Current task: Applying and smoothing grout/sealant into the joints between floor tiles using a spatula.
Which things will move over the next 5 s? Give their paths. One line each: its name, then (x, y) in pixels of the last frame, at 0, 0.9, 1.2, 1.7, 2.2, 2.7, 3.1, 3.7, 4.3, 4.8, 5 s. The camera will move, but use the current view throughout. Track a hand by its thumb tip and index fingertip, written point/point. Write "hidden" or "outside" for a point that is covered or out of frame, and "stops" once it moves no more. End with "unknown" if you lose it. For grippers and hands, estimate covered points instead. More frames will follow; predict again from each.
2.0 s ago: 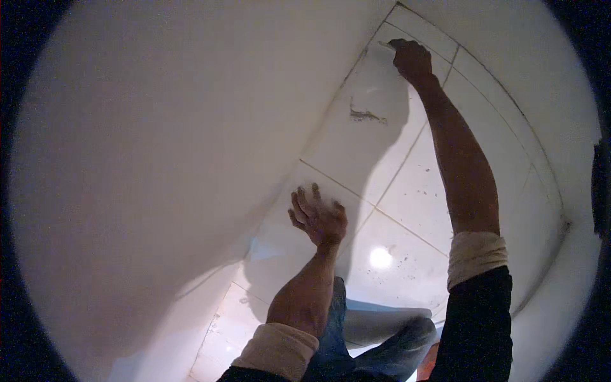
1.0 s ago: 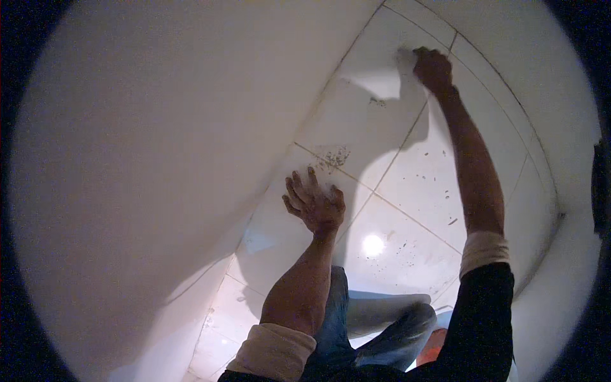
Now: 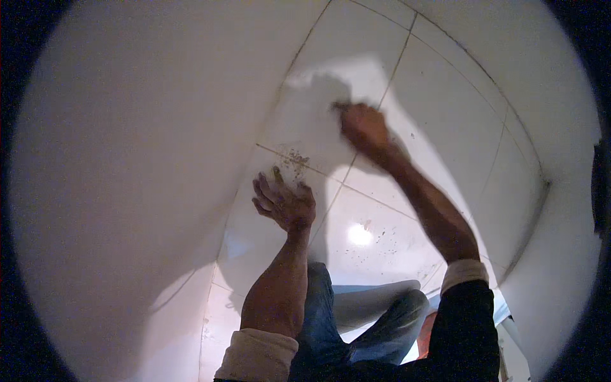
flat metal grout spatula: (347, 107) (432, 51) (385, 155) (408, 141) (418, 173) (460, 167) (464, 164) (407, 132) (411, 190) (433, 69) (410, 72)
left hand: (301, 182)/(275, 169) (299, 182)/(274, 168) (299, 182)/(274, 168) (300, 180)/(273, 168) (299, 182)/(274, 169) (293, 182)/(269, 168) (294, 181)/(268, 168) (333, 170)/(332, 164) (394, 192)/(396, 197) (352, 241)/(349, 233) (353, 257)/(349, 251)
right hand: (351, 115)/(341, 104) (432, 60)/(427, 47) (394, 162)/(381, 153) (417, 146)/(418, 136) (430, 176)/(430, 169) (463, 168)/(465, 168) (465, 169)/(464, 164) (414, 139)/(406, 129) (412, 192)/(413, 186) (422, 76)/(424, 70) (408, 81)/(407, 68)

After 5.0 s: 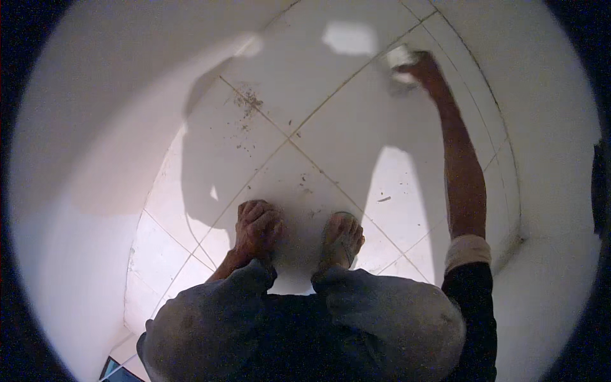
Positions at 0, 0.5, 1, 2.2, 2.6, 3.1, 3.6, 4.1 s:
flat metal grout spatula: (403, 65) (358, 122) (372, 91) (399, 34) (373, 47) (372, 45) (380, 43) (363, 50)
left hand: (279, 222)/(277, 214) (280, 221)/(276, 210) (282, 219)/(277, 207) (249, 169)/(229, 141) (245, 167)/(227, 143) stops
right hand: (397, 71)/(403, 61) (366, 103)/(372, 90) (377, 86)/(356, 83) (408, 40)/(405, 36) (390, 50)/(383, 44) (369, 56)/(362, 50) (382, 51)/(385, 44) (367, 58)/(367, 55)

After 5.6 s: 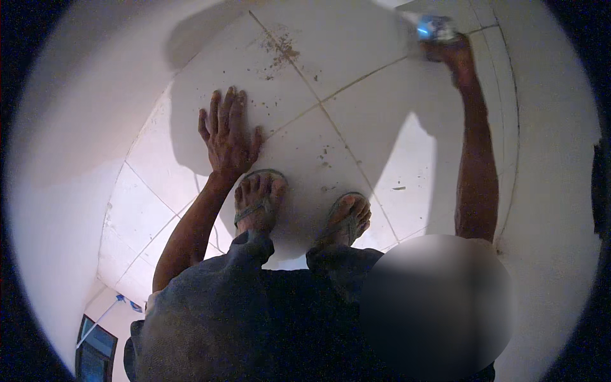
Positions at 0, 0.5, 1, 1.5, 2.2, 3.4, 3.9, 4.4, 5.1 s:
flat metal grout spatula: (430, 35) (407, 36) (387, 45) (406, 41) (397, 49) (395, 39) (436, 20) (441, 19) (448, 19)
right hand: (414, 44)/(417, 36) (401, 53)/(405, 40) (398, 53)/(406, 37) (408, 54)/(413, 41) (413, 70)/(402, 47) (405, 43)/(414, 32) (428, 28)/(435, 22) (433, 30)/(437, 23) (453, 27)/(457, 16)

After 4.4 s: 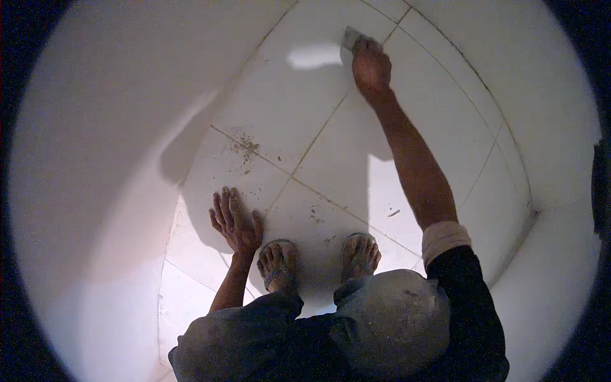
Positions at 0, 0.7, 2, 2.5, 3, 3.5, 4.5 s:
flat metal grout spatula: (358, 45) (366, 39) (414, 38) (402, 52) (380, 64) (347, 80) (330, 93)
right hand: (357, 60)/(357, 51) (373, 44)/(371, 30) (414, 46)/(412, 41) (400, 63)/(400, 55) (380, 83)/(372, 79) (360, 90)/(357, 81) (334, 102)/(335, 95)

